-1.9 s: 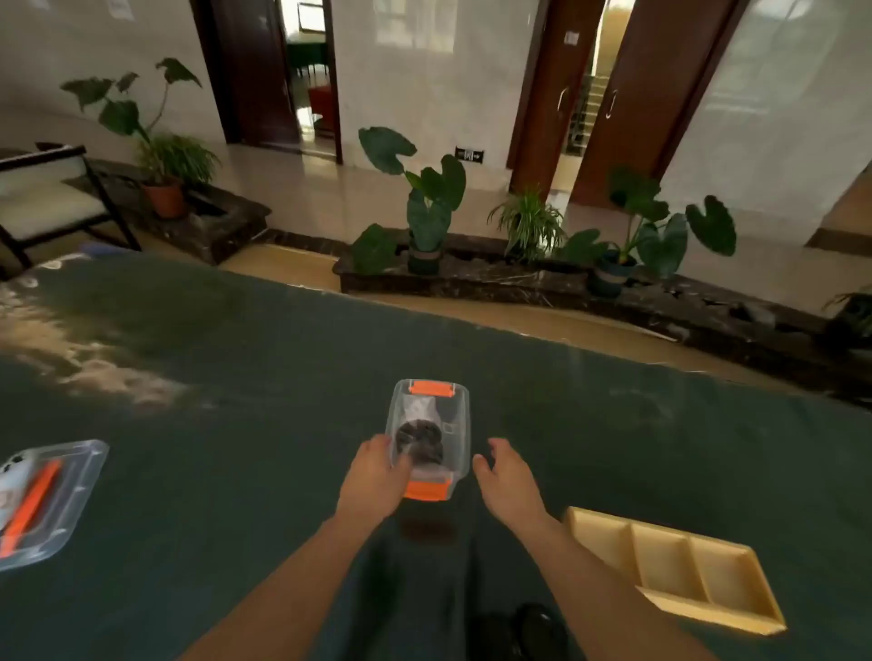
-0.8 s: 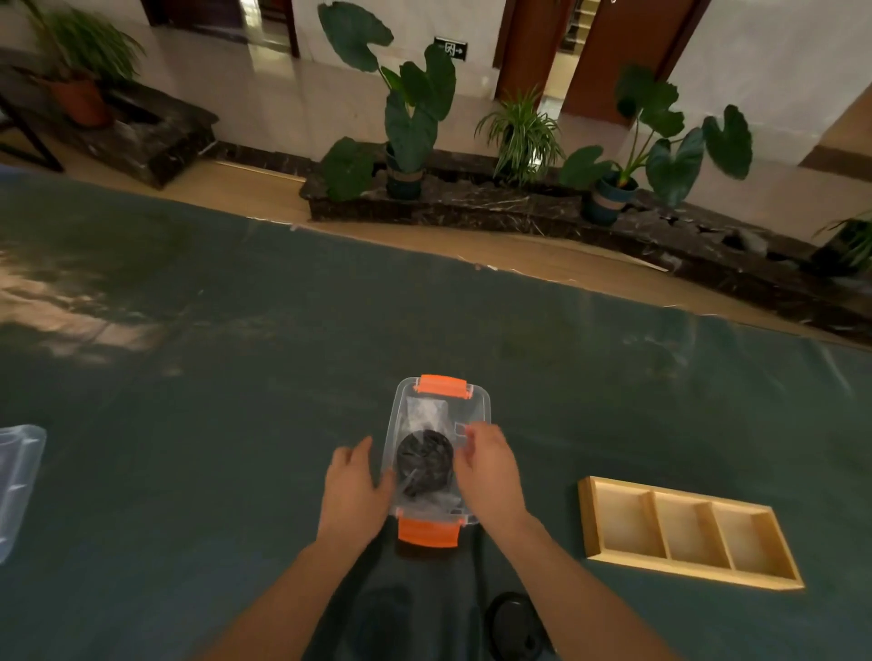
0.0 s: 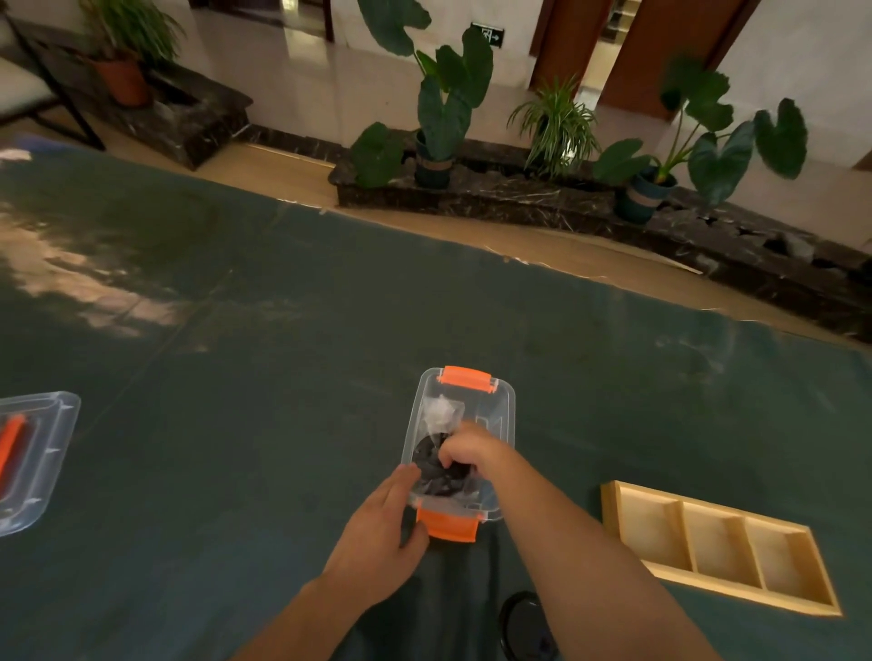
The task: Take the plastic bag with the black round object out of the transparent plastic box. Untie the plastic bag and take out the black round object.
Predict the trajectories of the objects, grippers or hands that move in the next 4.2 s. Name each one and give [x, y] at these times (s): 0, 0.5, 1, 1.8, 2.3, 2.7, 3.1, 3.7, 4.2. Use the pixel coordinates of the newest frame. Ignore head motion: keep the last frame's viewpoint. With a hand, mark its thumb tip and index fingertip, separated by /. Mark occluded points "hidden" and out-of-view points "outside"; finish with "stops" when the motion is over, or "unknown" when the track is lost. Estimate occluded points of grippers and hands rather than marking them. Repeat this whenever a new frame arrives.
clear plastic bag: [440, 450] [441, 459] [455, 555] outside [379, 656] outside outside outside outside
stack of black lids: [440, 465] [442, 472] [449, 501] [400, 645] [392, 646] outside outside outside outside
left hand: [420, 520]/[415, 462] [427, 511]/[416, 461] [462, 431]/[489, 453] outside/[429, 599] outside/[383, 649] [383, 606]/[393, 597] [392, 636]/[405, 591] [413, 617]/[417, 586] [398, 581]/[402, 588]
right hand: [447, 464]/[448, 452] [448, 468]/[448, 439] [464, 516]/[460, 471] outside/[428, 613] [419, 654]/[423, 642] [432, 593]/[424, 592] [428, 593]/[420, 594] [433, 583]/[428, 595] [411, 632]/[405, 660]

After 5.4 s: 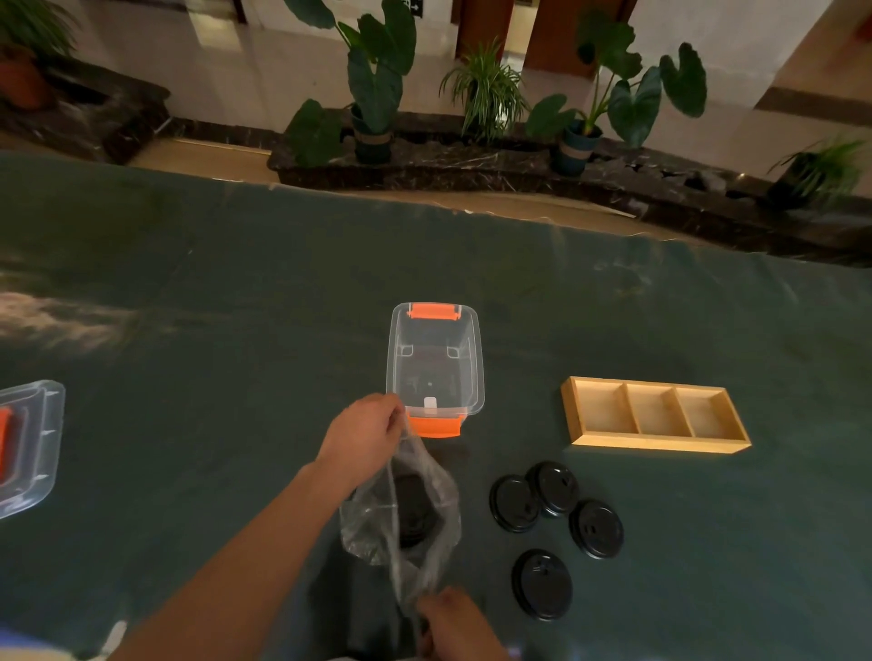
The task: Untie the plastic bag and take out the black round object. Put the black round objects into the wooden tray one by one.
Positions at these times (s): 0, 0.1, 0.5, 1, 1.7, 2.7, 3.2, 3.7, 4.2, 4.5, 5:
clear plastic bag: [402, 518] [409, 520] [407, 511] [410, 527] [404, 537] [398, 512] stops
stack of black lids: [411, 510] [411, 510] [414, 506] [409, 508] [410, 509] [414, 529] [408, 525] [554, 460] [695, 446] [693, 434] [613, 408]
left hand: [397, 418]/[400, 413] [400, 429]/[397, 392] [404, 540]/[404, 493] [416, 567]/[410, 466] [360, 530]/[381, 498] [415, 546]/[401, 490] [406, 542]/[388, 502] [544, 467]/[530, 454] [672, 425]/[677, 428] [653, 420]/[659, 420] [590, 400]/[603, 395]
right hand: [417, 585]/[427, 608] [418, 588]/[444, 576] [440, 518]/[428, 476] [425, 544]/[428, 473] [448, 530]/[436, 497] [433, 573]/[430, 510] [428, 550]/[438, 489] [562, 498]/[587, 436] [710, 480]/[710, 436] [715, 462]/[738, 426] [679, 376]/[709, 360]

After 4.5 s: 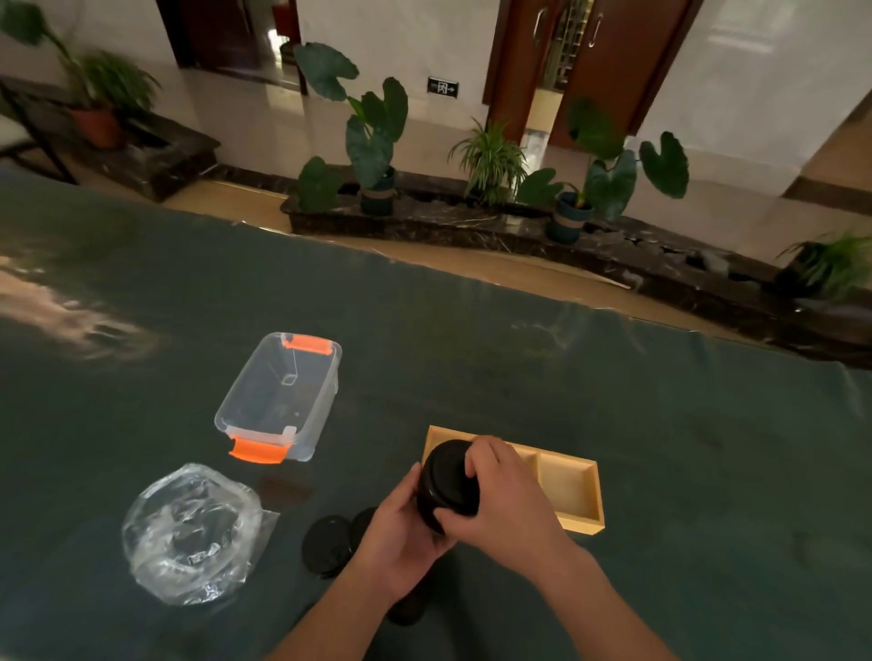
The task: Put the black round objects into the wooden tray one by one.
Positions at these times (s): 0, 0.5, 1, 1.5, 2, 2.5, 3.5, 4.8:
stack of black lids: [448, 488] [411, 455] [368, 451] [384, 445] [476, 449] [514, 450] [443, 432] [582, 466]
small stack of black lids: hidden [476, 408] [445, 458] [445, 459] [448, 460] stops
left hand: [425, 470]/[451, 473] [387, 443]/[411, 441] [343, 440]/[368, 438] [356, 432]/[384, 429] [462, 432]/[486, 438] [487, 444]/[511, 448] [413, 424]/[438, 421] [558, 441]/[562, 451]
right hand: [440, 517]/[471, 483] [456, 428]/[492, 416] [431, 470]/[455, 448] [439, 453]/[456, 451] [466, 484]/[490, 439] [508, 479]/[540, 452] [486, 484]/[513, 464] [602, 477]/[604, 480]

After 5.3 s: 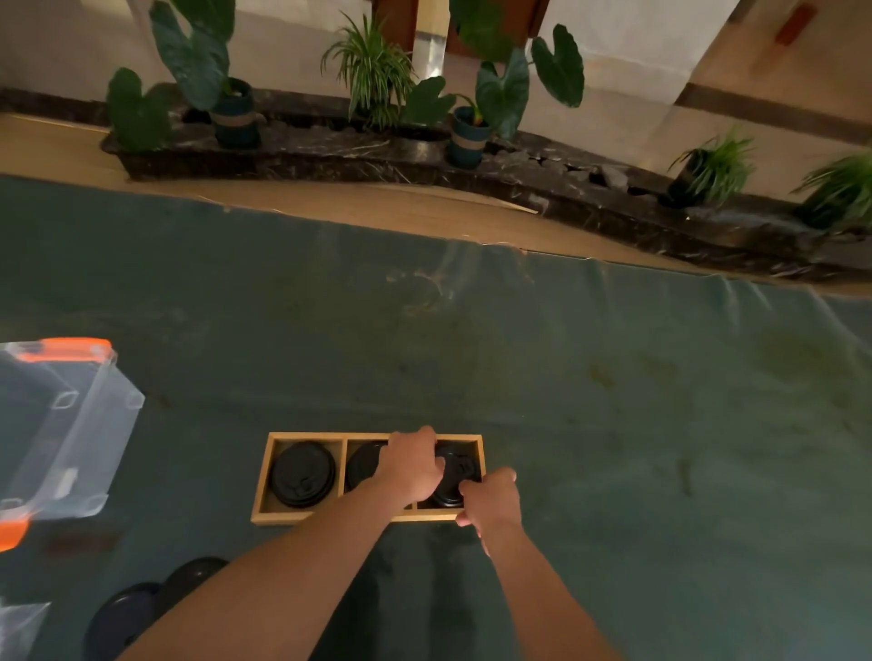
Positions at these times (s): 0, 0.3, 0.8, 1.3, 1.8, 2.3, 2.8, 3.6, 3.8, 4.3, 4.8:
black round lid: [195, 579] [195, 579] [195, 579] [195, 579] [176, 596] [126, 632] outside [109, 638] [110, 643] [236, 658] [98, 635]
left hand: [441, 454]/[435, 451] [436, 463]/[431, 440] [296, 567]/[282, 538] outside outside outside outside outside/[86, 632] outside/[68, 651] outside/[208, 658] outside/[43, 645]
right hand: [473, 488]/[484, 485] [468, 484]/[478, 485] [388, 570]/[394, 567] outside/[225, 657] [151, 641]/[182, 574] outside/[121, 604] outside outside/[126, 592] outside/[141, 582] outside/[268, 612] [117, 635]/[138, 587]

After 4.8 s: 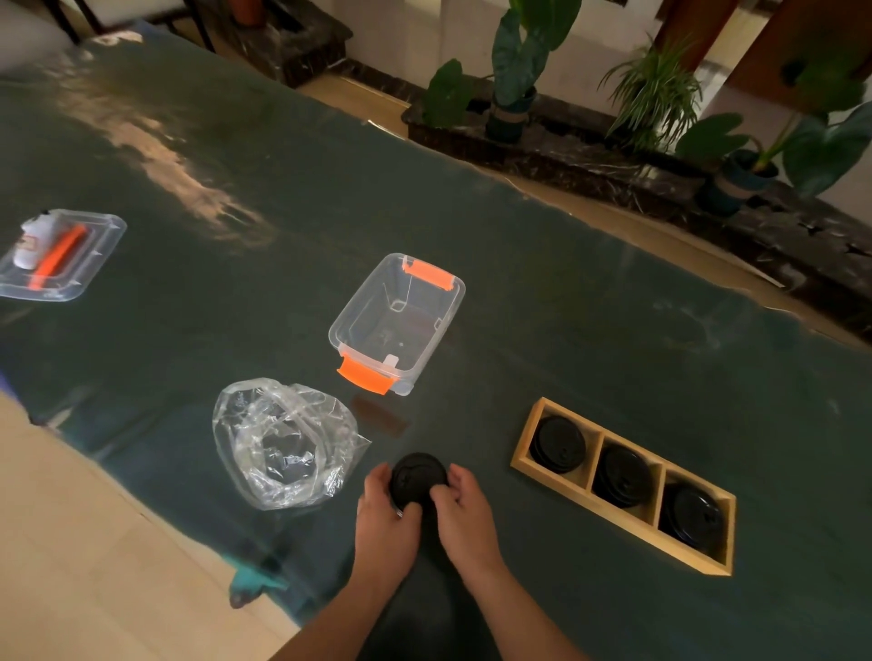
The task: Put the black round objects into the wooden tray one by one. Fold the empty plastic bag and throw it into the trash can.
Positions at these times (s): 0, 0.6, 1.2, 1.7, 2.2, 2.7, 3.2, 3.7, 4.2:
black round lid: [418, 481] [414, 484] [479, 478] [583, 443] [570, 444] [567, 441] stops
left hand: [410, 510]/[388, 467] [401, 485]/[384, 469] [466, 480]/[459, 461] [582, 423]/[576, 411] [564, 420]/[562, 409] [563, 418]/[554, 407] [347, 474]/[347, 467] [183, 391]/[180, 389] [290, 318]/[312, 368]
right hand: [437, 489]/[444, 463] [428, 482]/[447, 459] [495, 495]/[499, 467] [599, 470]/[588, 471] [585, 463]/[591, 459] [590, 462]/[594, 464] [421, 460]/[430, 483] [306, 406]/[308, 405] [296, 384]/[284, 371]

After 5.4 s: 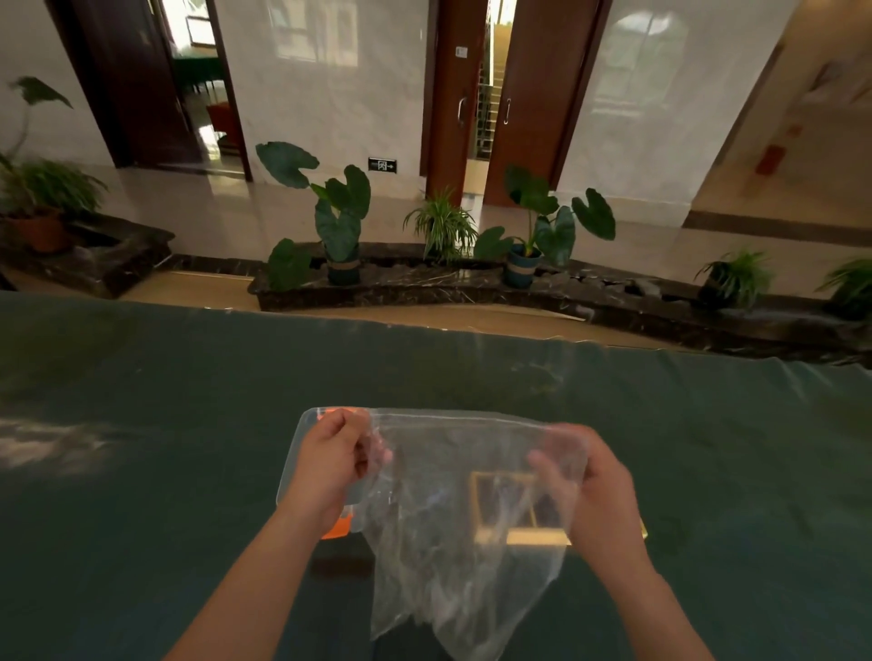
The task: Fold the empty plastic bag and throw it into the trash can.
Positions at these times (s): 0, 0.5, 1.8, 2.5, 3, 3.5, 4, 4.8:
clear plastic bag: [463, 518] [484, 457] [544, 457] [515, 593] [534, 592] [497, 574] [497, 587] [489, 551]
left hand: [364, 413]/[365, 434] [364, 380]/[373, 415] [426, 494]/[429, 506] [464, 566]/[461, 571] [459, 577]/[469, 534] [421, 543]/[412, 551] [378, 523]/[387, 522] [488, 538]/[488, 538]
right hand: [531, 460]/[540, 433] [639, 448]/[631, 439] [604, 540]/[624, 574] outside/[604, 597] [620, 613]/[614, 602] [588, 572]/[582, 587] [630, 576]/[616, 581] [597, 431]/[580, 399]

